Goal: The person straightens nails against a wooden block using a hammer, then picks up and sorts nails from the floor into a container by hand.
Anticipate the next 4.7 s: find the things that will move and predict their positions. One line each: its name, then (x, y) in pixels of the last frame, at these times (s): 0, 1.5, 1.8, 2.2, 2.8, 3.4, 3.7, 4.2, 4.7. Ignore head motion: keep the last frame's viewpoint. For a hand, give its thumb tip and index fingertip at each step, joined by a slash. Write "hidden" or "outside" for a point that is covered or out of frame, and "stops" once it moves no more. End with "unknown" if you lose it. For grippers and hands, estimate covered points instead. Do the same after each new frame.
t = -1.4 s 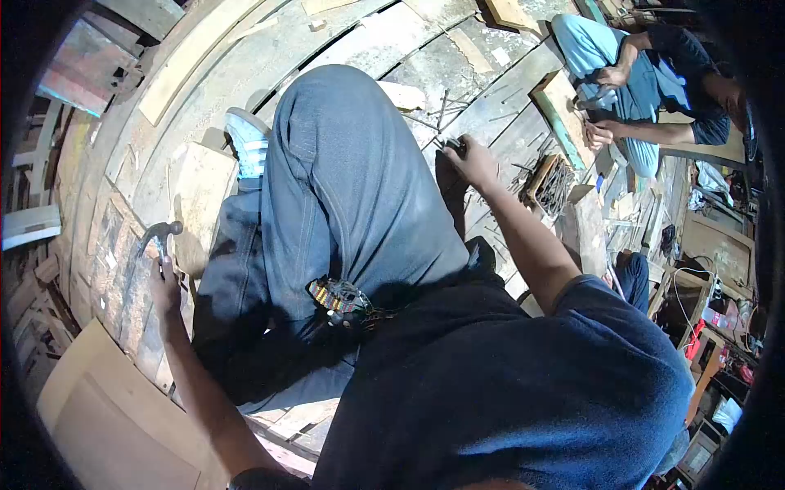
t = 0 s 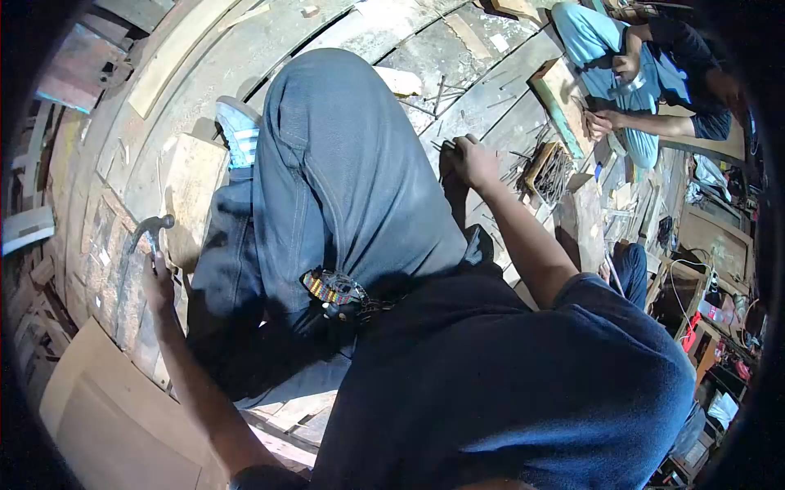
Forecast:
bunch of rusty nails: (450, 146) (484, 108) (487, 102) (464, 117) (557, 135) (574, 170) (556, 163) hidden hidden
right hand: (451, 154)/(458, 143) (495, 89)/(491, 98) (475, 90)/(475, 97) (452, 105)/(451, 115) (553, 131)/(551, 130) (567, 163)/(587, 163) (551, 163)/(574, 160) (499, 102)/(509, 113) (510, 94)/(508, 101)

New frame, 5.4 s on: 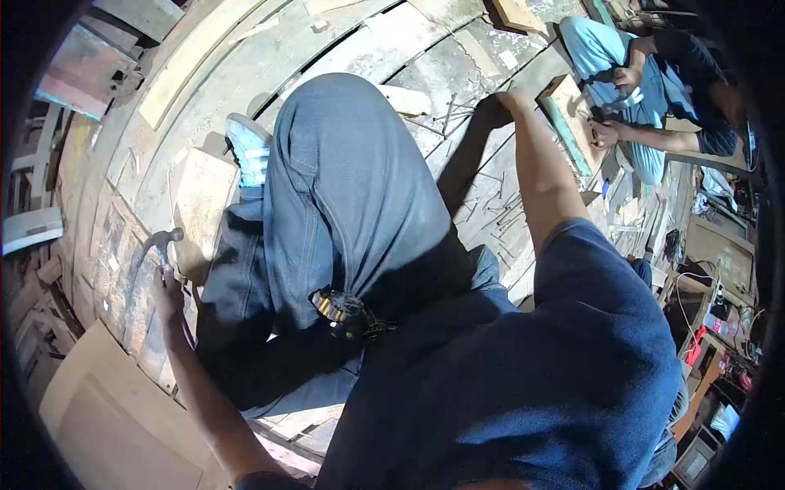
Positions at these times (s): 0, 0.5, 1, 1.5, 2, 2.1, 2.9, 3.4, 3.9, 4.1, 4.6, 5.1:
bunch of rusty nails: (503, 99) (498, 100) (500, 113) (506, 111) (501, 105) (502, 104) (490, 98) (448, 119) (457, 107) (457, 104) (456, 114) (463, 92)
right hand: (503, 95)/(509, 94) (500, 106)/(504, 104) (510, 102)/(504, 98) (501, 106)/(504, 104) (489, 96)/(494, 94) (491, 93)/(495, 93) (498, 86)/(490, 84) (463, 128)/(450, 112) (468, 117)/(459, 104) (464, 120)/(456, 98) (464, 119)/(459, 111) (463, 97)/(466, 91)

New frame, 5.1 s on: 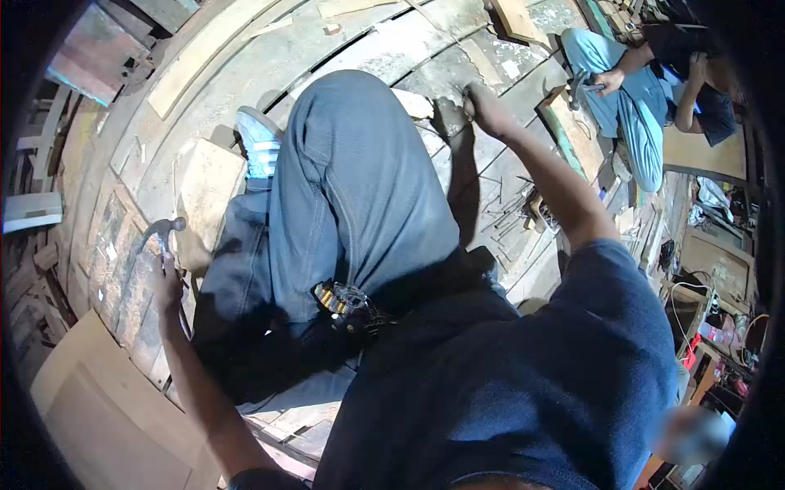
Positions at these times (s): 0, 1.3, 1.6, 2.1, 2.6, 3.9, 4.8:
bunch of rusty nails: (467, 98) (564, 192) hidden hidden hidden hidden hidden
bunch of rusty nails: hidden hidden hidden hidden (508, 220) (506, 152) (500, 137)
right hand: (467, 102)/(470, 97) (563, 193)/(578, 194) (560, 194)/(578, 187) (513, 236)/(503, 210) (515, 236)/(509, 227) (514, 135)/(514, 140) (494, 127)/(486, 136)

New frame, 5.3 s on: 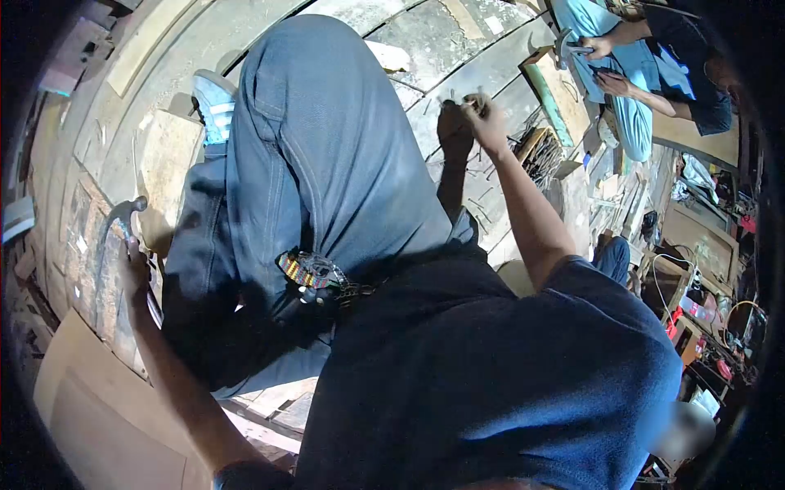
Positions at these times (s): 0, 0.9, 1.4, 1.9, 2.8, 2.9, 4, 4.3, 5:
bunch of rusty nails: (472, 105) (435, 159) (476, 132) (553, 160) hidden hidden hidden hidden hidden
bent nail: hidden hidden hidden hidden hidden hidden hidden (87, 200) (159, 131)
left hand: (131, 238)/(139, 245) (132, 237)/(139, 242) (132, 238)/(139, 244) (133, 238)/(140, 242) (131, 238)/(140, 246) (131, 238)/(139, 246) (135, 239)/(135, 233) (129, 242)/(129, 239) (127, 228)/(130, 229)
right hand: (464, 107)/(466, 104) (446, 174)/(437, 158) (477, 136)/(478, 127) (551, 160)/(556, 157) (543, 149)/(567, 148) (544, 151)/(568, 148) (438, 87)/(436, 75) (95, 188)/(84, 186) (163, 147)/(160, 125)

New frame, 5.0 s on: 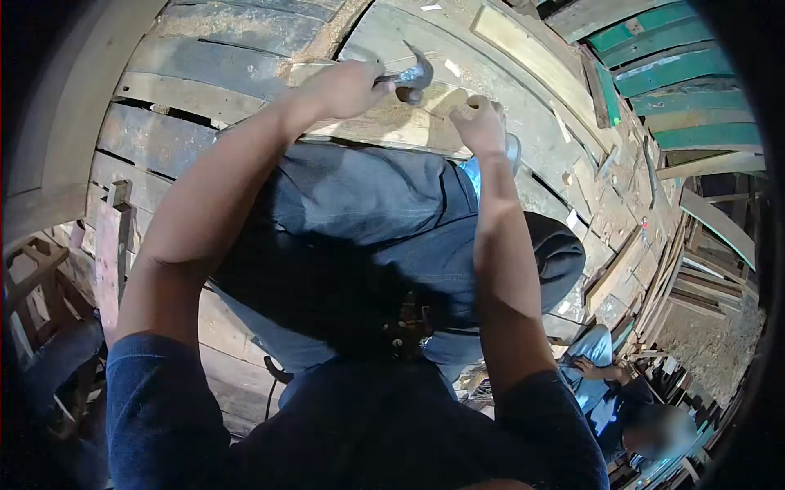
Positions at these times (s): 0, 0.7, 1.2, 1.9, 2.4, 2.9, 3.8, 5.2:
claw hammer: (374, 81) (374, 99) (378, 98) (380, 101) (381, 90) (380, 99) (374, 99) (379, 105)
bent nail: (467, 105) (437, 117) stops
left hand: (390, 86)/(374, 81) (400, 101)/(389, 93) (407, 103)/(402, 92) (409, 106)/(404, 91) (407, 96)/(402, 84) (407, 106)/(404, 92) (400, 106)/(397, 92) (410, 111)/(404, 98)
right hand: (454, 114)/(470, 103) (443, 126)/(472, 102) stops

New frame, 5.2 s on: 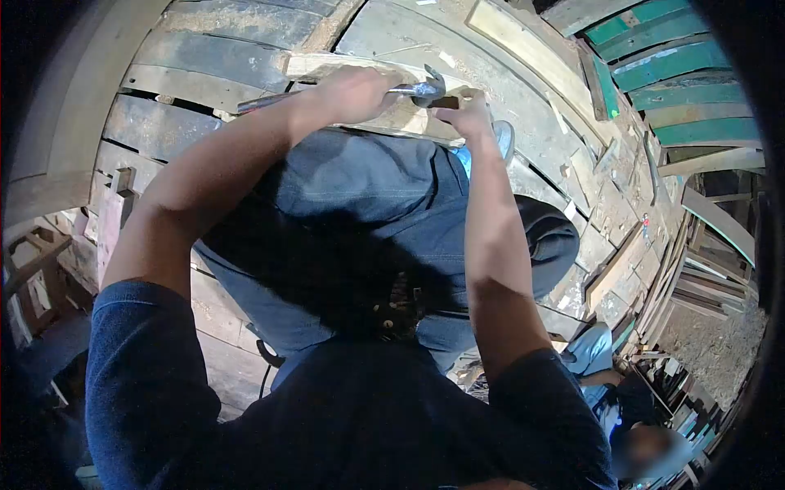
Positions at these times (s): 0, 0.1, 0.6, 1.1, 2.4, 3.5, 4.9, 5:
claw hammer: (370, 91) (373, 86) (373, 88) (371, 87) (347, 65) (335, 66) (346, 68) (344, 68)
left hand: (400, 96)/(394, 84) (400, 94)/(393, 83) (401, 93)/(399, 80) (395, 92)/(394, 80) (353, 73)/(351, 68) (339, 67)/(334, 71) (346, 71)/(339, 76) (345, 70)/(339, 75)
right hand: (432, 112)/(464, 95) (432, 111)/(464, 94) (435, 113)/(465, 95) (432, 114)/(463, 94) (630, 248)/(630, 235) (493, 389)/(495, 391) (465, 353)/(466, 357) (465, 354)/(467, 358)

